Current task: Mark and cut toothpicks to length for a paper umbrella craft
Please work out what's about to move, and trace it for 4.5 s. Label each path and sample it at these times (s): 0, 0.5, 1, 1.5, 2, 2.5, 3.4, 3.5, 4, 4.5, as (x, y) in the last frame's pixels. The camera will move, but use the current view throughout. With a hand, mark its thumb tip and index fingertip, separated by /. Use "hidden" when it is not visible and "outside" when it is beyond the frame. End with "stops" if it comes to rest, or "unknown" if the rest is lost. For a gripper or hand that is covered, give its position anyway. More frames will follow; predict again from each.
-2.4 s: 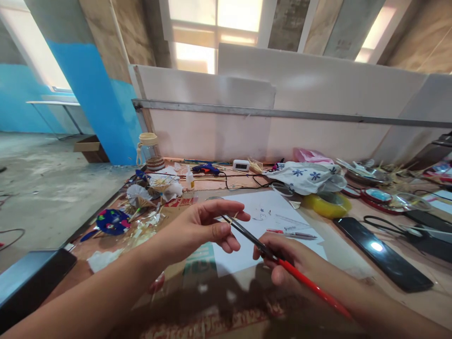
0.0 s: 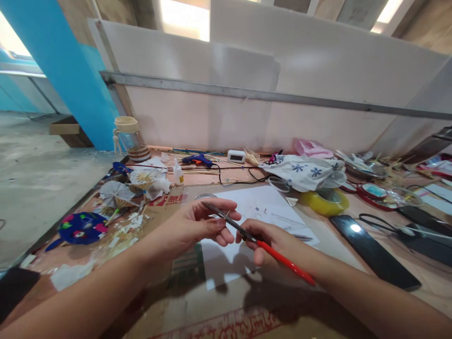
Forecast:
red-handled scissors: (254, 240) (254, 239) (254, 240) (255, 241) (252, 237) (258, 228) (263, 227) (263, 225) (262, 230) (258, 237)
wooden toothpick: (227, 216) (226, 216) (226, 216) (226, 218) (222, 217) (207, 202) hidden hidden hidden hidden
wooden toothpick: hidden hidden hidden hidden hidden hidden hidden (226, 218) (211, 197) (207, 197)
left hand: (230, 225)/(235, 209) (228, 226)/(235, 208) (230, 227)/(236, 209) (230, 228)/(236, 211) (222, 220)/(229, 207) (202, 202)/(215, 200) (224, 221)/(222, 222) (223, 218)/(223, 220) (211, 211)/(218, 185) (208, 214)/(220, 185)
right hand: (252, 262)/(241, 246) (256, 263)/(239, 246) (255, 261)/(240, 245) (244, 262)/(242, 248) (238, 257)/(240, 244) (247, 244)/(244, 235) (249, 241)/(246, 232) (251, 240)/(246, 231) (259, 250)/(244, 233) (259, 259)/(243, 241)

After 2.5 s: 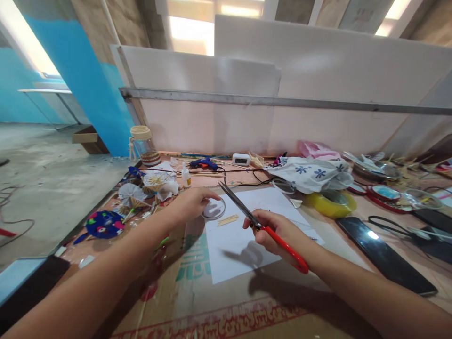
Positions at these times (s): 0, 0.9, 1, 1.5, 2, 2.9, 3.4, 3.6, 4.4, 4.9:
red-handled scissors: (259, 225) (264, 224) (264, 222) (262, 226) (259, 233) (258, 242) stops
wooden toothpick: hidden hidden (230, 218) (216, 196) (212, 196) (220, 209) (224, 216) (224, 217) (226, 221) (227, 222)
left hand: (208, 202)/(220, 200) (228, 220)/(227, 222) (228, 217)/(228, 219) (215, 209)/(223, 185) (213, 210)/(224, 185) (220, 227)/(232, 199) (225, 227)/(235, 209) (224, 229)/(234, 212) (229, 233)/(237, 216) (230, 233)/(238, 217)
right hand: (248, 238)/(247, 232) (250, 235)/(248, 229) (251, 234)/(249, 228) (259, 243)/(246, 230) (258, 251)/(246, 238) (254, 261)/(241, 247) (256, 263)/(240, 249) stops

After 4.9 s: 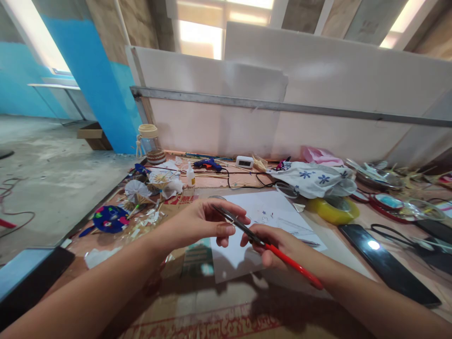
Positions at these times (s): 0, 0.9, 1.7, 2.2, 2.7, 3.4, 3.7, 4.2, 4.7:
red-handled scissors: (261, 243) (261, 242) (261, 235) (264, 227) (268, 226) (264, 231) (262, 232) (260, 235) (259, 237)
wooden toothpick: (234, 220) (235, 221) (219, 207) (215, 207) hidden hidden hidden hidden hidden
wooden toothpick: hidden hidden hidden hidden hidden (221, 196) (210, 187) (215, 190) (220, 198)
left hand: (238, 232)/(245, 216) (236, 231)/(245, 215) (221, 211)/(227, 206) (215, 206)/(221, 205) (230, 222)/(228, 225) (223, 205)/(227, 188) (214, 199)/(217, 172) (217, 201)/(221, 179) (222, 209)/(230, 190)
right hand: (264, 265)/(243, 249) (260, 267)/(245, 249) (249, 249)/(245, 242) (253, 239)/(248, 232) (260, 233)/(250, 229) (258, 240)/(247, 234) (257, 247)/(245, 235) (257, 253)/(245, 239) (259, 256)/(243, 241)

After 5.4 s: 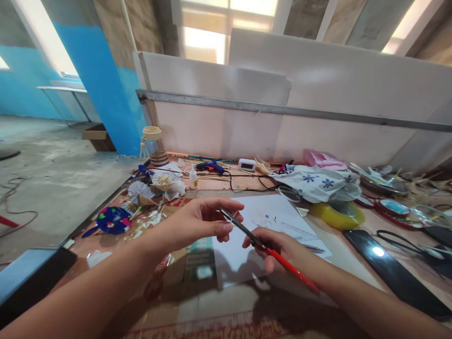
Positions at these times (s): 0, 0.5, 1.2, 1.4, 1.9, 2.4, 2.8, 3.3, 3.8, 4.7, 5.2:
red-handled scissors: (263, 248) (264, 249) (264, 248) (263, 249) (265, 249) (264, 249) (268, 234) (269, 231) (267, 227) (273, 223) (273, 224)
wooden toothpick: (233, 217) (234, 218) (234, 220) (234, 221) (233, 221) (233, 221) (222, 208) (218, 205) hidden hidden hidden
left hand: (234, 228)/(242, 209) (235, 231)/(245, 212) (235, 231)/(245, 213) (234, 231)/(244, 215) (235, 230)/(244, 213) (235, 230)/(243, 212) (228, 216)/(231, 208) (214, 203)/(223, 203) (233, 228)/(230, 230) (237, 257)/(248, 247) (237, 262)/(244, 256)
right hand: (266, 273)/(246, 250) (266, 272)/(246, 251) (260, 269)/(247, 249) (251, 269)/(246, 252) (254, 263)/(249, 257) (248, 265)/(251, 258) (260, 252)/(249, 241) (261, 234)/(251, 231) (261, 234)/(250, 230) (271, 226)/(255, 227) (270, 224)/(255, 228)

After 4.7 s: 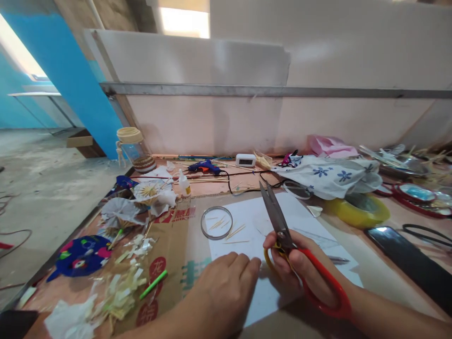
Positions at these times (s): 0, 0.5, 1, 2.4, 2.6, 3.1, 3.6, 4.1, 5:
red-handled scissors: (289, 246) (289, 245) (287, 248) (287, 268) (287, 267) (281, 263) (281, 262) (295, 261) (289, 283)
wooden toothpick: hidden (266, 273) hidden (217, 215) (212, 213) (202, 219) (203, 221) (207, 214) (218, 226)
left hand: (246, 284)/(257, 269) (246, 291)/(254, 280) (230, 271)/(237, 268) (223, 232)/(227, 199) (217, 227)/(222, 195) (198, 220)/(210, 198) (201, 224)/(212, 202) (210, 221)/(218, 201) (224, 246)/(233, 210)
right hand: (289, 254)/(264, 248) (286, 249)/(265, 248) (281, 254)/(263, 250) (280, 293)/(260, 264) (279, 292)/(260, 263) (271, 285)/(258, 262) (271, 286)/(257, 263) (292, 286)/(265, 256) (285, 323)/(260, 281)

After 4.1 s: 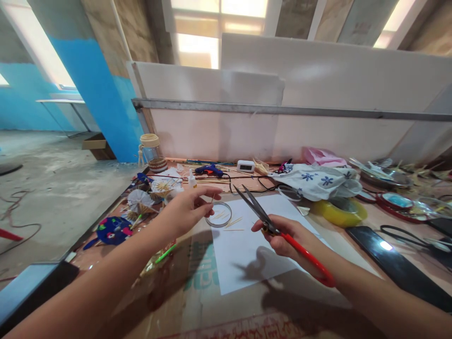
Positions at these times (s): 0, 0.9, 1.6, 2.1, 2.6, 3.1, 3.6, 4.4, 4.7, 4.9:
red-handled scissors: (274, 231) (268, 244) (268, 249) (268, 252) (268, 253) (268, 253) (266, 254) (265, 255) stops
wooden toothpick: (213, 200) (221, 200) (232, 220) (235, 224) (237, 227) (236, 229) (235, 228) (236, 229) (238, 232) (239, 234)
left hand: (215, 204)/(221, 192) (224, 210)/(231, 192) (235, 233)/(245, 209) (236, 239)/(249, 214) (237, 241)/(251, 216) (236, 244)/(252, 219) (234, 243)/(249, 218) (235, 244)/(249, 218) (237, 248)/(252, 223) (236, 248)/(251, 226)
right hand: (268, 239)/(254, 233) (260, 258)/(250, 249) (263, 268)/(249, 253) (264, 273)/(248, 257) (264, 275)/(247, 259) (256, 279)/(250, 263) (253, 277)/(253, 266) (260, 279)/(250, 265) (270, 287)/(250, 267) (261, 282)/(252, 267)

